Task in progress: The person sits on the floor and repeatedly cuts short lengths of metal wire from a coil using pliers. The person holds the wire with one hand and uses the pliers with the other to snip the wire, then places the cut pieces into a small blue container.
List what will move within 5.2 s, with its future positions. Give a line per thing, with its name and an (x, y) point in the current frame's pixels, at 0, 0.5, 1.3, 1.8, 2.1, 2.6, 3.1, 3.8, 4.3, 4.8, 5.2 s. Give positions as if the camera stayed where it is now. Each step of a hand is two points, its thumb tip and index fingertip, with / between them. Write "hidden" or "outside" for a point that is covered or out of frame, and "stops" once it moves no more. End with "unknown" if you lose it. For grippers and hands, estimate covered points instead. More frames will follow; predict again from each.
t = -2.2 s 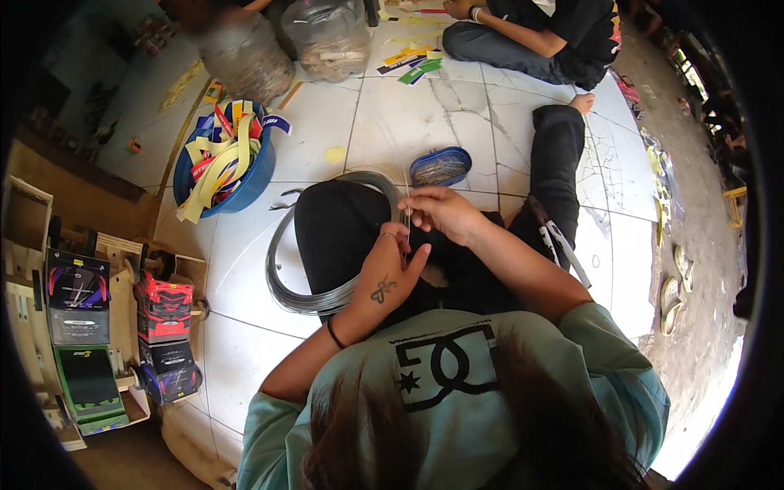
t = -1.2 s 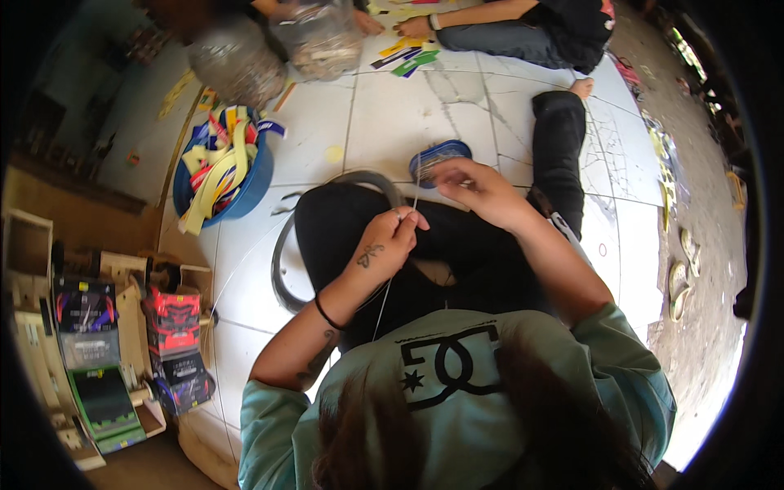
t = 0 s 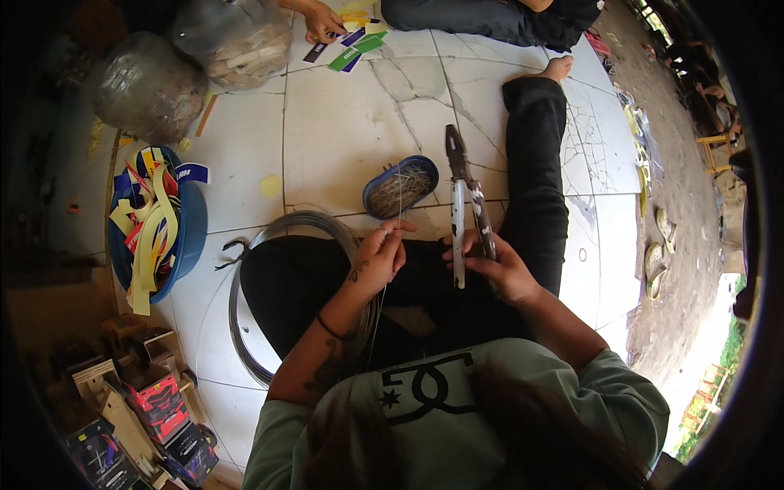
long pliers with worn white handles: (466, 202) (439, 222) (437, 229) (430, 228) (433, 223) (437, 232) (432, 232) (433, 226) (454, 197) stops
metal wire strand from a coil: (398, 229) (398, 228) (398, 229) (390, 245) (392, 234) stops
left hand: (399, 227)/(413, 230) (399, 228)/(413, 231) (400, 228)/(412, 227) (394, 250)/(397, 249) (394, 235)/(398, 235) (390, 234)/(398, 231) (392, 235)/(399, 231) (393, 241)/(397, 244) (391, 238)/(397, 235) stops
right hand: (470, 263)/(465, 253) (477, 278)/(463, 264) (465, 274)/(451, 262) (444, 258)/(447, 256) (450, 259)/(445, 252) (469, 270)/(450, 259) (468, 272)/(454, 262) (448, 259)/(449, 258) (455, 232)/(441, 223) stops

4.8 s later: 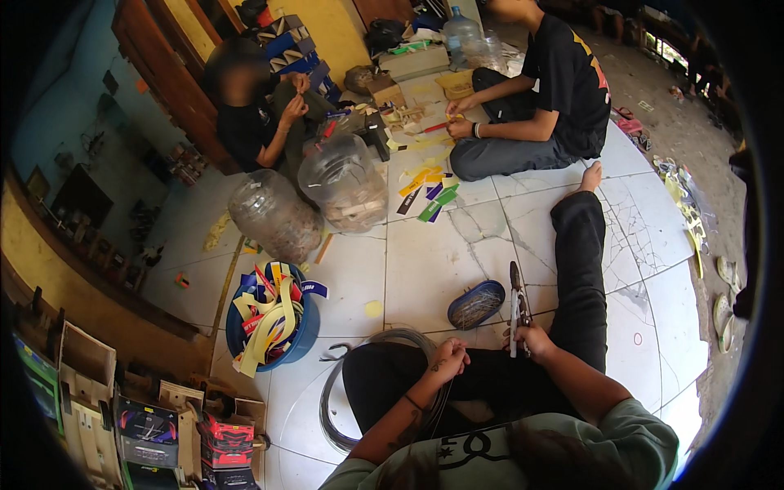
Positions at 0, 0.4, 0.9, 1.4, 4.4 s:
long pliers with worn white handles: (518, 306) (518, 309) (519, 309) (581, 338) (516, 370)
right hand: (516, 337)/(509, 332) (516, 340)/(509, 336) (516, 338)/(509, 336) (608, 358)/(604, 334) (590, 309)/(597, 171)

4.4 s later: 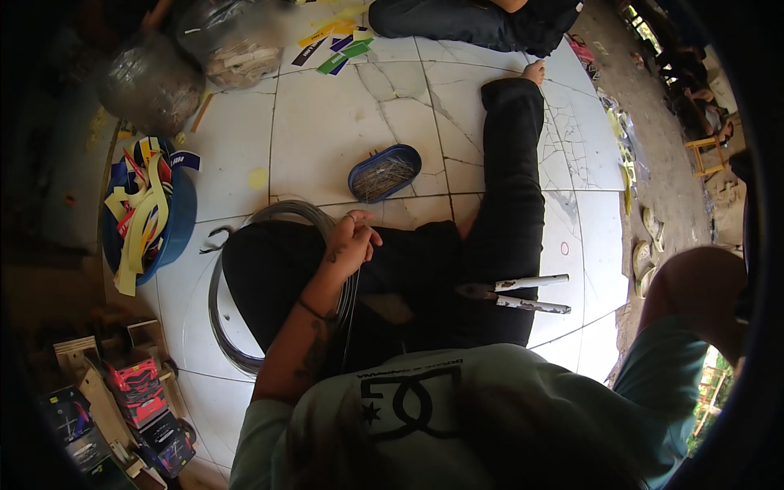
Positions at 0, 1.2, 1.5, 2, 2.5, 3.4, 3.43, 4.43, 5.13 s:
long pliers with worn white handles: (512, 294) (407, 209) (409, 214) (411, 218) (415, 214) (421, 215) (422, 218) (415, 225) (420, 209)
metal wire strand from a coil: (363, 220) (362, 207) (371, 209) (371, 211) (376, 219) (373, 232) stops
left hand: (368, 226)/(372, 216) (363, 211)/(370, 201) (370, 213)/(378, 204) (372, 213)/(382, 205) (374, 226)/(385, 221) (372, 231)/(383, 242) (372, 231)/(383, 242) (374, 230)/(385, 240) (371, 230)/(377, 233)

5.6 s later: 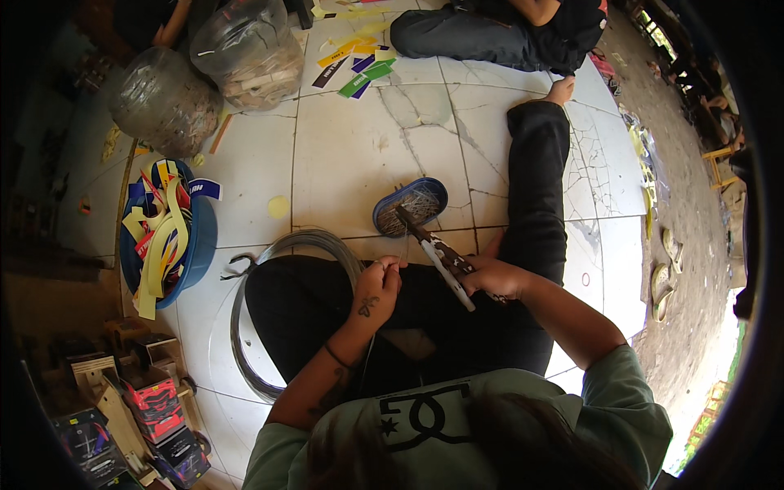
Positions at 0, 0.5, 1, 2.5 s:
right hand: (465, 290)/(453, 281) (453, 284)/(450, 282) stops

